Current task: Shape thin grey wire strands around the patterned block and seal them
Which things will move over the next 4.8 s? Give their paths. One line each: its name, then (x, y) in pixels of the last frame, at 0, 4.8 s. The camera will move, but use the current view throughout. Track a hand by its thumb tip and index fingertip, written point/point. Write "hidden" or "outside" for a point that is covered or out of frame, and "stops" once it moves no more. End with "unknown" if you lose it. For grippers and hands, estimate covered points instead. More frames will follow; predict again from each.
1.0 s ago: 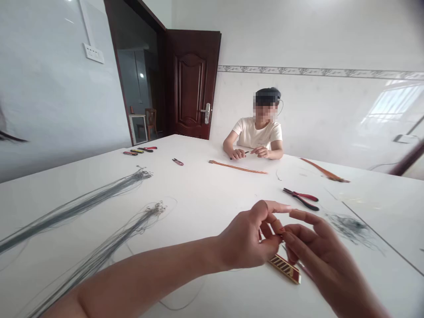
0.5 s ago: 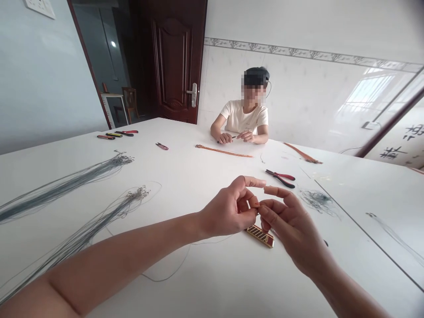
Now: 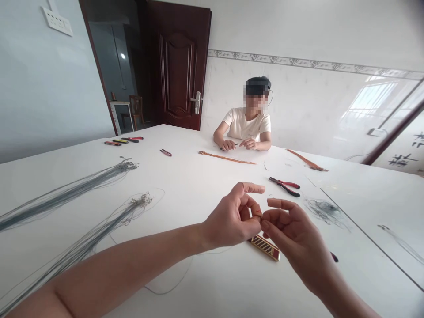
single thin grey wire strand: (260, 222) (261, 250)
left hand: (262, 222)/(264, 192) (259, 252)/(264, 228)
right hand: (263, 219)/(269, 204) (267, 243)/(268, 227)

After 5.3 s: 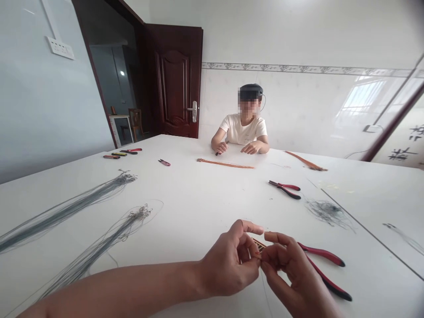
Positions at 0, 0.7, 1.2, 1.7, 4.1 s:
gold and red patterned lighter: (260, 247) (260, 247) (260, 247) (268, 252) (281, 265)
single thin grey wire strand: (260, 264) (263, 260) (259, 253) (253, 250) (259, 266)
left hand: (260, 265)/(262, 235) (262, 254)/(259, 231) (259, 247)/(256, 225) (251, 243)/(250, 224) (258, 265)/(260, 242)
right hand: (265, 258)/(263, 240) (267, 254)/(266, 241) (284, 240)/(282, 238) (274, 259)/(264, 240) (260, 256)/(261, 238)

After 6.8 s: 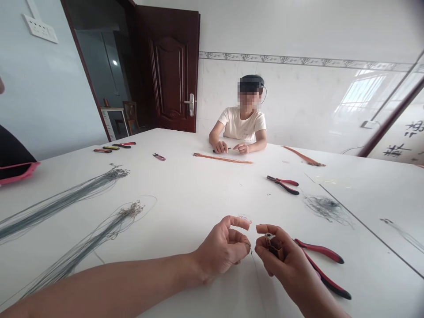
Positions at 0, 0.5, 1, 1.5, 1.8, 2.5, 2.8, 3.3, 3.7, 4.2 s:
gold and red patterned lighter: (274, 246) (267, 247) (266, 248) (268, 253) (270, 251) (271, 248) (270, 251) (275, 261) (271, 262) (271, 265)
single thin grey wire strand: (252, 254) (250, 253) (250, 253) (249, 258) (251, 256) (252, 256) (252, 254) (251, 241) (256, 245) (258, 249)
left hand: (251, 249)/(248, 228) (249, 252)/(249, 235) (249, 253)/(249, 237) (252, 254)/(249, 237) (251, 252)/(248, 233) (249, 254)/(248, 234) (251, 250)/(249, 232) (249, 237)/(247, 221) (256, 243)/(253, 224) (258, 245)/(255, 229)
right hand: (257, 243)/(256, 232) (253, 247)/(253, 242) (251, 248)/(252, 244) (249, 248)/(252, 234) (252, 246)/(254, 231) (254, 243)/(256, 231) (253, 244)/(255, 234) (273, 231)/(255, 250) (266, 236)/(262, 271) (264, 240)/(265, 276)

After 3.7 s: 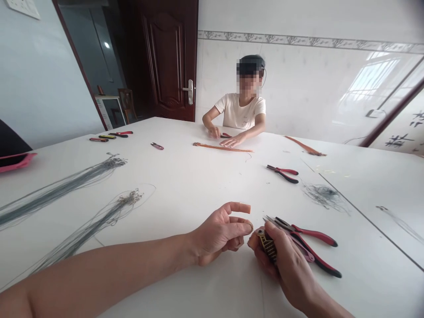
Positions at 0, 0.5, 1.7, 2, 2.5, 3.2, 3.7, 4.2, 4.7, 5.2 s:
gold and red patterned lighter: (268, 246) (267, 249) (271, 248) (277, 235) (276, 233) (268, 254) stops
single thin grey wire strand: (253, 231) (255, 235) (255, 234) (252, 236) (250, 244) (250, 233) (251, 241) (252, 243) stops
left hand: (253, 229)/(251, 212) (255, 231)/(253, 216) (256, 231)/(253, 215) (253, 235)/(247, 217) (249, 239)/(247, 220) (250, 226)/(246, 209) (252, 232)/(248, 212) (253, 238)/(252, 218) (252, 239)/(252, 218) (250, 244)/(251, 221)
right hand: (263, 222)/(258, 255) (262, 227)/(261, 260) (271, 222)/(257, 247) (255, 230)/(254, 227) (255, 230)/(256, 225) (259, 231)/(259, 222) (254, 232)/(259, 222) (254, 237)/(258, 227) (253, 236)/(256, 224) (250, 245)/(255, 229)

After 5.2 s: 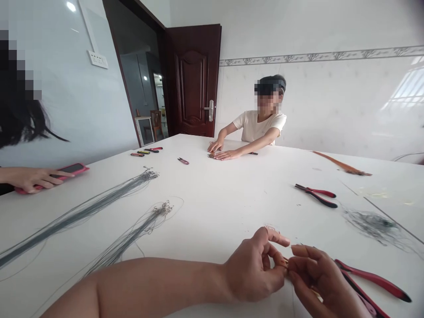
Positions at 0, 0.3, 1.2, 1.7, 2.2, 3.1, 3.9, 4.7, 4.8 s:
single thin grey wire strand: (288, 273) (288, 267) (289, 271) (288, 269) (287, 269) (285, 269) (283, 262) stops
left hand: (288, 271)/(287, 244) (289, 260)/(283, 235) (290, 274)/(288, 244) (289, 274)/(288, 245) (286, 273)/(288, 245) (286, 269)/(288, 244) (282, 259)/(280, 237) (283, 265)/(283, 240) (283, 265)/(283, 240)
right hand: (287, 272)/(292, 254) (296, 263)/(296, 256) (292, 269)/(289, 258) (292, 271)/(291, 263) (291, 271)/(287, 259) (291, 269)/(288, 256) (285, 265)/(283, 259) (287, 268)/(282, 254) (287, 269)/(281, 254)

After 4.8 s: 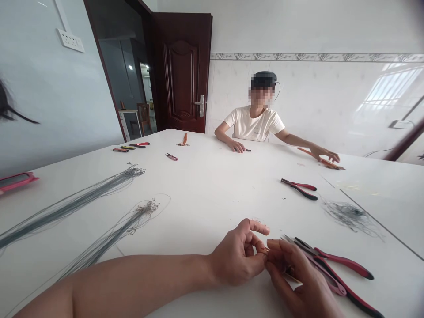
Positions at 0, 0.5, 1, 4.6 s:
left hand: (266, 259)/(267, 234) (267, 259)/(266, 234) (267, 259)/(267, 234) (266, 246)/(261, 227)
right hand: (270, 262)/(265, 248) (268, 263)/(264, 248) (270, 262)/(266, 247) (272, 258)/(272, 242)

